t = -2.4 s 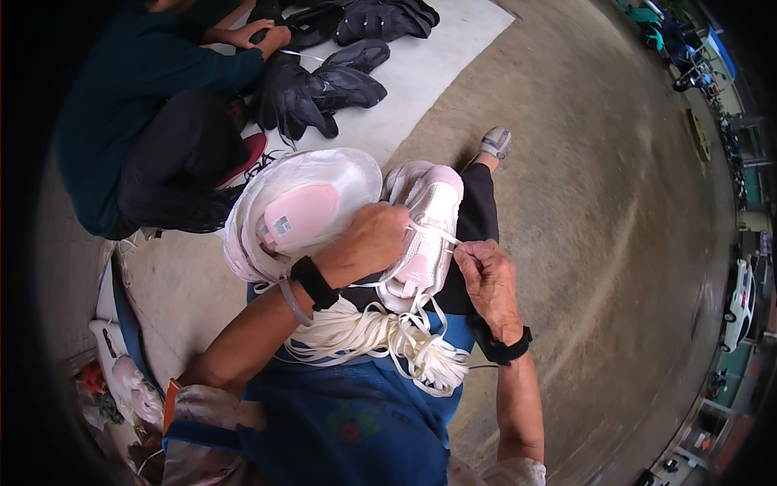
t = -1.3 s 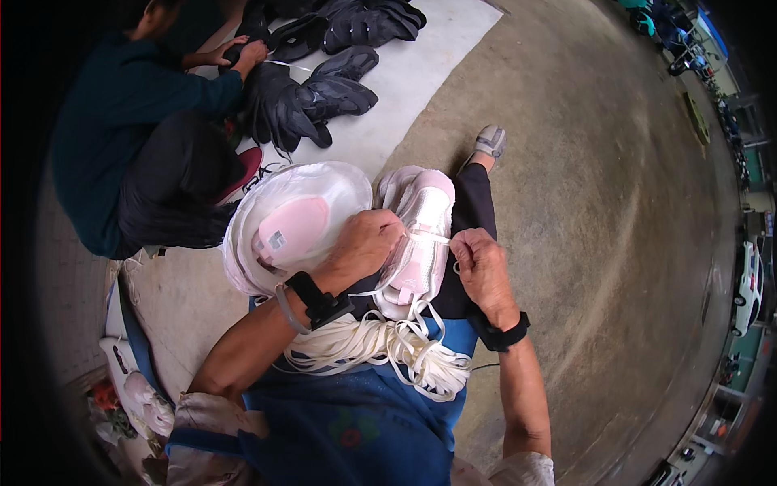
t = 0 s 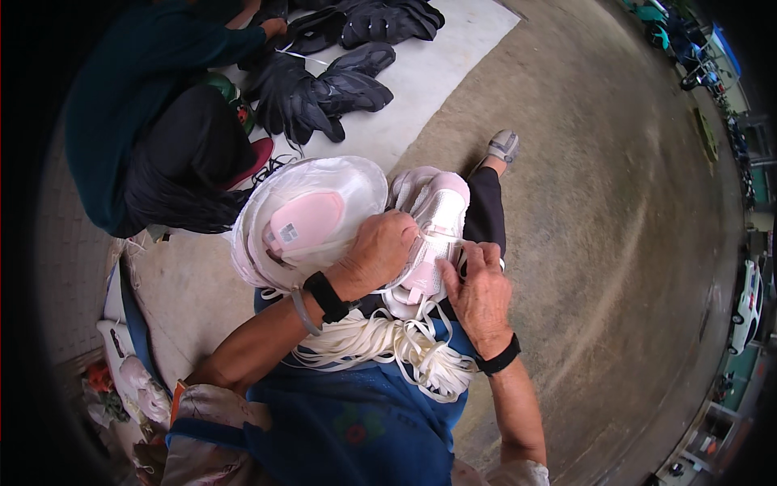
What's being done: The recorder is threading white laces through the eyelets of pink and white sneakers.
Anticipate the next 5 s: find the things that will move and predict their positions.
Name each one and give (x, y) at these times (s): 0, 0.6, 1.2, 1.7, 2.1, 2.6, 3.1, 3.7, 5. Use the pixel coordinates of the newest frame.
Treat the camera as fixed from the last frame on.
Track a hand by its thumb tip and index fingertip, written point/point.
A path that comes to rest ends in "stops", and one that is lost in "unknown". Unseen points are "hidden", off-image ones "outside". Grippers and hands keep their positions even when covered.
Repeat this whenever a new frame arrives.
pink and white sneaker upper: (433, 243) (437, 239) (436, 243) (433, 235) (433, 232) (430, 221) (431, 221) (434, 235) (432, 246)
white shoelace: (441, 238) (454, 236) (444, 236) (461, 241) (456, 235) (447, 227) (452, 227) (453, 236) (471, 308)
left hand: (412, 230)/(408, 233) (415, 231)/(413, 235) (420, 238)/(416, 243) (414, 230)/(415, 233) (415, 230)/(414, 234) (416, 231)/(412, 234) (422, 233)/(416, 238) (416, 265)/(420, 242) (469, 434)/(456, 428)
right hand: (448, 264)/(466, 253) (458, 265)/(462, 249) (449, 259)/(452, 252) (437, 264)/(434, 259) (431, 252)/(433, 239) (428, 244)/(429, 235) (433, 242)/(435, 234) (445, 267)/(443, 272) (479, 337)/(466, 342)

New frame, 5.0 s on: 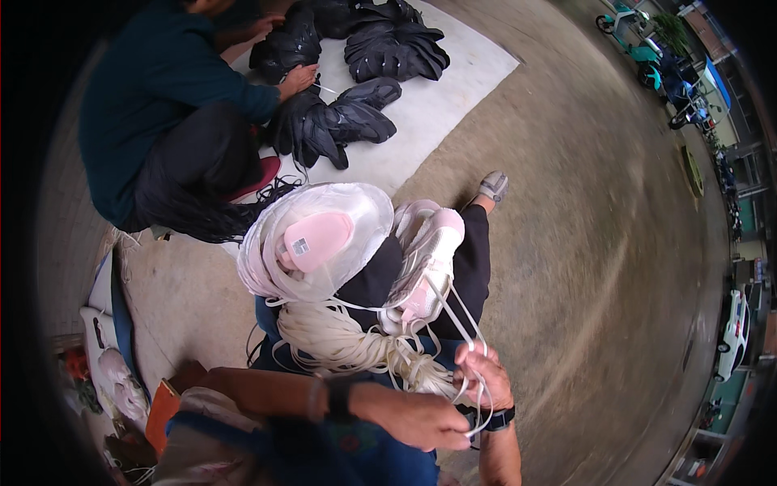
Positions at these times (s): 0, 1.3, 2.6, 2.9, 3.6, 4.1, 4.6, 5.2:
pink and white sneaker upper: (427, 270) (428, 271) (427, 267) (430, 262) (433, 263) (430, 260) (432, 250) (434, 266)
white shoelace: (459, 326) (427, 334) (427, 292) (421, 288) (426, 280) (430, 280) (434, 259) (434, 278)
left hand: (457, 438)/(443, 434) (413, 272)/(403, 281) (399, 300)/(411, 281) (399, 301)/(410, 275) (412, 300)/(408, 297) (418, 326)/(408, 326) (443, 280)/(442, 293) (436, 299)/(432, 313)
right hand: (466, 352)/(453, 357) (417, 376)/(406, 379) (442, 284)/(448, 281) (440, 284)/(444, 271) (440, 295)/(447, 287) (444, 290)/(452, 281) (445, 282)/(455, 271) (441, 299)/(457, 281)

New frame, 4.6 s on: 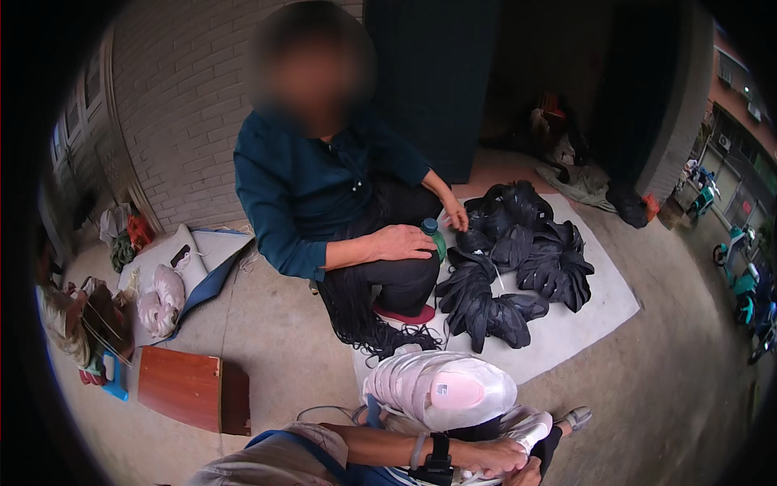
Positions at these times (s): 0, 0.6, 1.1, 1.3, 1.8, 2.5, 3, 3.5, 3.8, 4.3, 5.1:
pink and white sneaker upper: (520, 441) (516, 452) (516, 448) (516, 452) (513, 451) (506, 454) (511, 451) (508, 447) (512, 453) (530, 437) (517, 452)
white shoelace: (517, 447) (511, 460) (490, 477) outside (501, 484) (498, 471) (485, 463) (495, 449) (488, 469) (491, 472) (497, 476)
left hand: (518, 462)/(511, 471) (507, 472)/(497, 480) (486, 470)/(472, 484) outside outside (501, 448)/(494, 450) (503, 451)/(492, 463) (484, 450)/(477, 450) (477, 470)/(474, 466) (501, 474)/(498, 475) outside
right hand: (514, 466)/(523, 462) (505, 475)/(521, 469) outside outside (511, 475)/(500, 474) (505, 476)/(496, 476) (454, 475)/(447, 473) (461, 473)/(461, 472) (479, 481)/(481, 475) (502, 484)/(498, 483) outside

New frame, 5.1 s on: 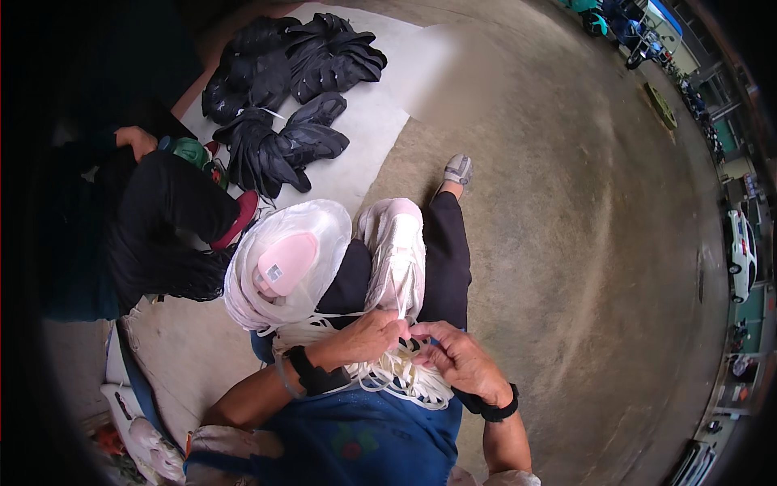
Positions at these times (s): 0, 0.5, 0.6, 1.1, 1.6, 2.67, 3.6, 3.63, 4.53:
white shoelace: (402, 304) (396, 304) (400, 301) (397, 280) (391, 296) (397, 268) (391, 271) (394, 271) (407, 271)
left hand: (403, 329)/(405, 338) (405, 344)/(413, 349) (406, 342)/(413, 348) (406, 326)/(411, 332) (412, 347)/(408, 355) (301, 290)/(305, 309) (269, 306)/(283, 298) (311, 315)/(324, 307) (363, 281)/(358, 281)
right hand: (423, 345)/(414, 331) outside outside (417, 357)/(400, 342) (400, 288)/(399, 292) (464, 281)/(455, 283) (457, 311)/(454, 308) (441, 322)/(439, 317) (436, 321)/(433, 318)

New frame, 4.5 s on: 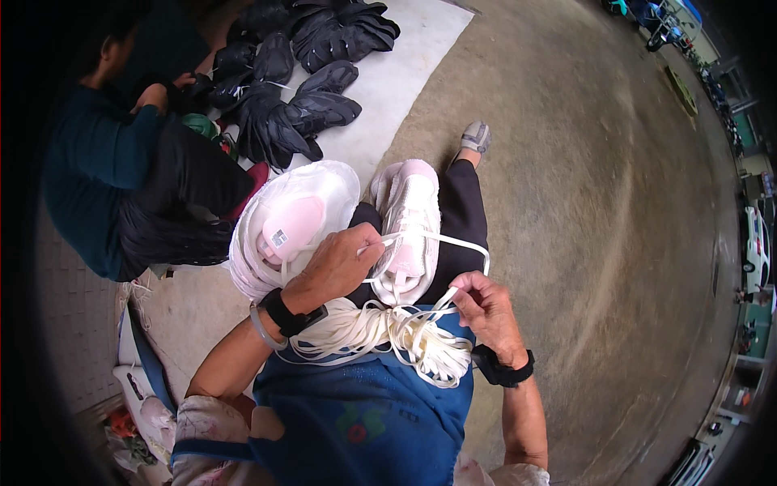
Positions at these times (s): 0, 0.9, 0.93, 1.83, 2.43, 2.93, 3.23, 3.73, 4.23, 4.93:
white shoelace: (425, 237) (417, 235) (418, 235) (417, 231) (420, 232) (421, 231) (425, 230) (431, 225) (417, 220) (441, 228)
left hand: (377, 246)/(372, 247) (372, 240)/(368, 240) (373, 240)/(370, 240) (387, 231)/(389, 235) (389, 227)/(387, 228) (391, 231)/(388, 234) (389, 229)/(387, 230) (398, 248)/(391, 227) (388, 258)/(388, 228) (382, 247)/(385, 229)
right hand: (454, 293)/(451, 289) (486, 289)/(484, 278) (477, 289)/(475, 277) (451, 242)/(451, 240) (446, 241)/(444, 243) (429, 249)/(446, 237) (436, 251)/(445, 238) (438, 254)/(439, 232) (421, 250)/(422, 244) (398, 244)/(405, 233)

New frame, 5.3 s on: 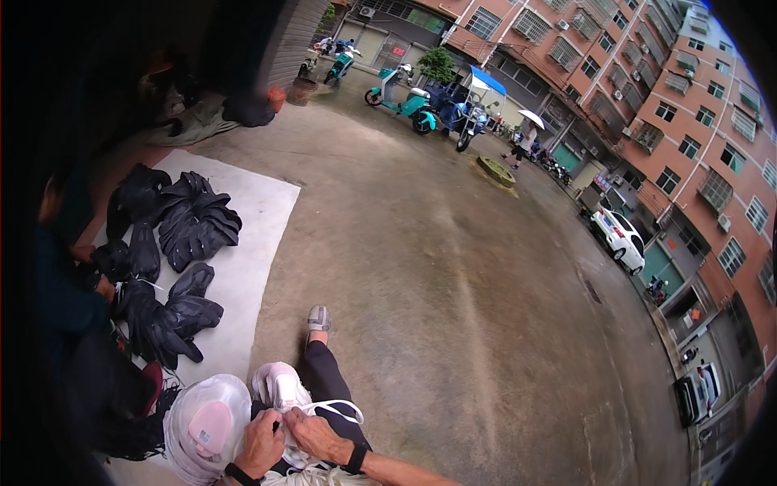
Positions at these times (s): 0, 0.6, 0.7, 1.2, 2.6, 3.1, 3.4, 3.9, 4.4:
white shoelace: (316, 406) (299, 408) (299, 409) (302, 408) (307, 407) stops
left hand: (280, 432)/(279, 422) (310, 483)/(312, 482) outside (294, 455)/(296, 451) (285, 434)/(285, 434) (286, 425)/(286, 426) (284, 425)/(283, 426) (287, 423)/(284, 425) (291, 427)/(288, 428)
right hand: (294, 428)/(293, 417) (336, 437)/(341, 436) (334, 433)/(341, 432) (336, 432)/(330, 429) (313, 446)/(313, 435) (313, 447)/(315, 440) (316, 447)/(316, 443) stops

